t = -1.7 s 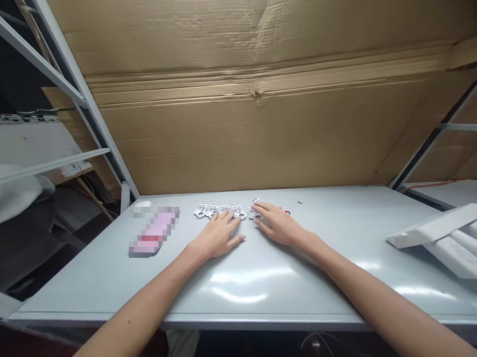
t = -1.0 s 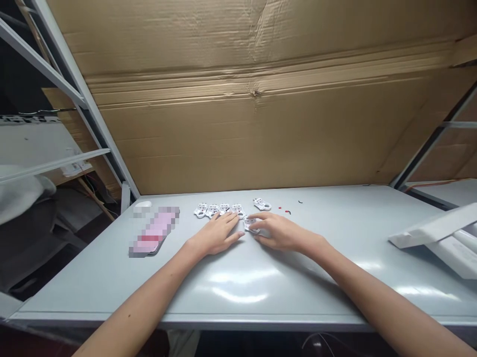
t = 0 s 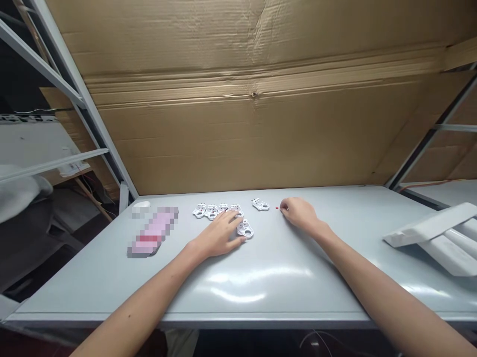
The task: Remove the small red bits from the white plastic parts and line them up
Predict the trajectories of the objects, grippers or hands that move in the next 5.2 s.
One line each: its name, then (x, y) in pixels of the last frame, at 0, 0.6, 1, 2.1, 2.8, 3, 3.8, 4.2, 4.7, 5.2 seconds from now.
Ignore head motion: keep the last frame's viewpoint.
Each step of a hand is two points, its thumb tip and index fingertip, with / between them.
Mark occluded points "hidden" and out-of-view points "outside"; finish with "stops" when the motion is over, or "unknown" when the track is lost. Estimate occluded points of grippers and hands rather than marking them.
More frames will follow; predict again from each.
white plastic part: (244, 229) (245, 229) (245, 230) (245, 229) (244, 229) (245, 229) (245, 228) (243, 229) (244, 228) (248, 215)
small red bit: hidden (283, 210) (281, 206) (256, 208) (251, 209) (247, 216) hidden hidden hidden hidden
right hand: (287, 211)/(282, 214) (288, 212)/(287, 215) (288, 208)/(283, 212) (254, 207)/(251, 209) (250, 209)/(249, 213) (249, 219)/(247, 219) (249, 227)/(242, 230) (251, 230)/(243, 233) (249, 237)/(243, 231) (253, 222)/(250, 220)

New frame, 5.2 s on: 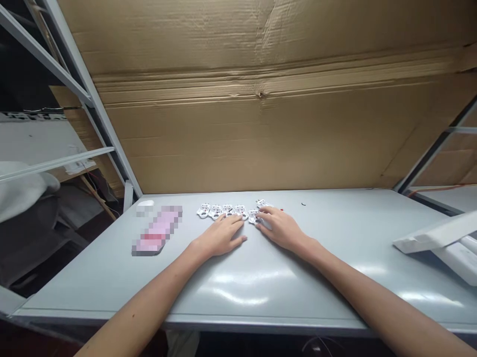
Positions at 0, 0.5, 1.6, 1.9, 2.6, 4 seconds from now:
white plastic part: (262, 203) (262, 203) (262, 203) (263, 204) (267, 211) (250, 236)
left hand: (246, 238)/(248, 228) (249, 236)/(247, 218) (249, 237)/(247, 219) (255, 240)/(255, 230) (256, 248)/(256, 240) (252, 244)/(252, 228)
right hand: (258, 223)/(255, 221) (256, 230)/(252, 231) (259, 223)/(253, 222) (268, 217)/(261, 217) (269, 215)/(262, 211) (286, 210)/(282, 212)

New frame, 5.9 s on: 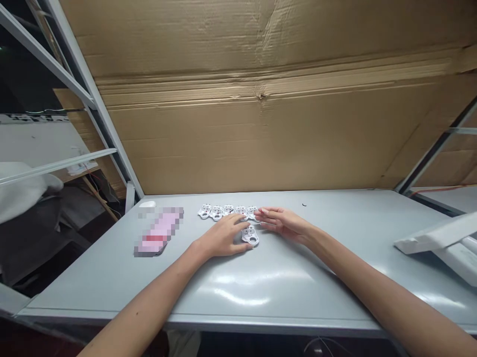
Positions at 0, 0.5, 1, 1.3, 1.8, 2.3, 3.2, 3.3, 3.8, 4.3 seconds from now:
white plastic part: (250, 235) (250, 235) (251, 235) (251, 235) (251, 234) (250, 234) (253, 236) (253, 236) (253, 237) (276, 218)
small red bit: (259, 209) (257, 212) (257, 218) (254, 224) hidden hidden hidden hidden hidden hidden
left hand: (251, 248)/(252, 229) (253, 247)/(252, 230) (253, 247)/(250, 228) (251, 246)/(251, 224) (247, 242)/(251, 230) (246, 243)/(246, 231) (250, 243)/(252, 230) (250, 244)/(253, 229) (246, 242)/(246, 229) (245, 239)/(245, 228)
right hand: (261, 212)/(257, 212) (261, 215)/(257, 213) (255, 220)/(255, 227) (254, 224)/(250, 227) (249, 231)/(246, 234) (257, 231)/(250, 235) (258, 242)/(250, 241) (259, 243)/(253, 241) (257, 249)/(256, 241) (277, 225)/(280, 225)

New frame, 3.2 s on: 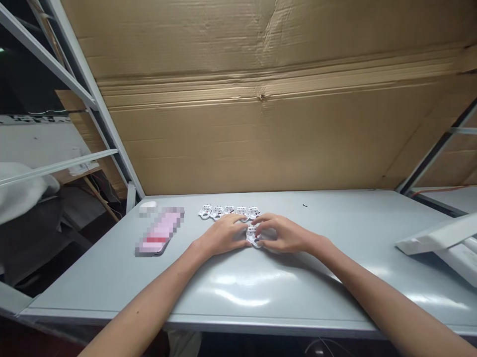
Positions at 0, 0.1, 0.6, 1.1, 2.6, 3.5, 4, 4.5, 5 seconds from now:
white plastic part: (253, 236) (253, 236) (254, 237) (276, 218) (263, 211) stops
left hand: (251, 243)/(253, 230) (250, 244)/(253, 229) (247, 243)/(246, 229) (246, 240)/(246, 229) (247, 237)/(248, 229) (229, 220)/(222, 211) (218, 212)/(211, 204) (196, 219)/(198, 209) (207, 219)/(204, 223)
right hand: (259, 243)/(251, 242) (260, 243)/(253, 241) (258, 249)/(256, 241) (278, 226)/(281, 225) (260, 230)/(255, 226) (256, 233)/(251, 224) (250, 238)/(249, 220) stops

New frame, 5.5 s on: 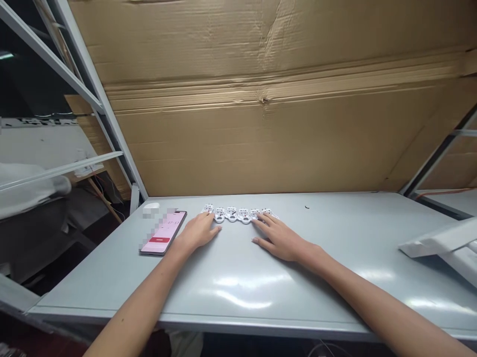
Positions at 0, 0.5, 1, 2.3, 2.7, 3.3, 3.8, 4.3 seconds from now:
left hand: (219, 227)/(216, 222) (223, 229)/(221, 217) (237, 235)/(236, 219) (237, 229)/(237, 217) (237, 229)/(238, 218) (242, 235)/(243, 223) (246, 238)/(244, 226) (246, 239)/(252, 225)

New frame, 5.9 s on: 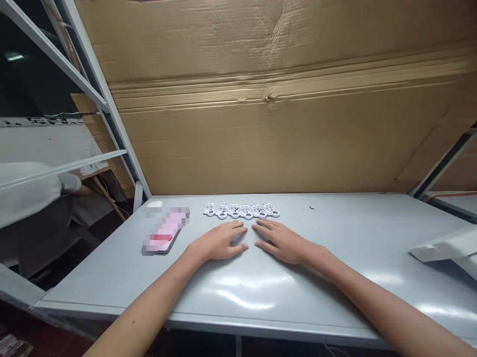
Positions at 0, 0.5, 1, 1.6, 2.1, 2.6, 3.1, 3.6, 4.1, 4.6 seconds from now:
white plastic part: (209, 209) (209, 209) (210, 209) (246, 232) (250, 235) stops
left hand: (249, 247)/(251, 233) (213, 209)/(208, 193) (213, 211)/(210, 196) (251, 244)/(251, 220) (255, 245)/(257, 231) (256, 244)/(255, 231) (250, 232)/(247, 211) (238, 220)/(230, 196) (242, 220)/(230, 198) (243, 222)/(233, 201)
right hand: (255, 243)/(250, 233) (256, 243)/(252, 234) (255, 243)/(252, 235) (258, 229)/(254, 230) (257, 231)/(254, 238) (259, 229)/(256, 235) (264, 208)/(263, 214) (266, 211)/(264, 213) (262, 214)/(260, 213) (278, 211)/(274, 204)

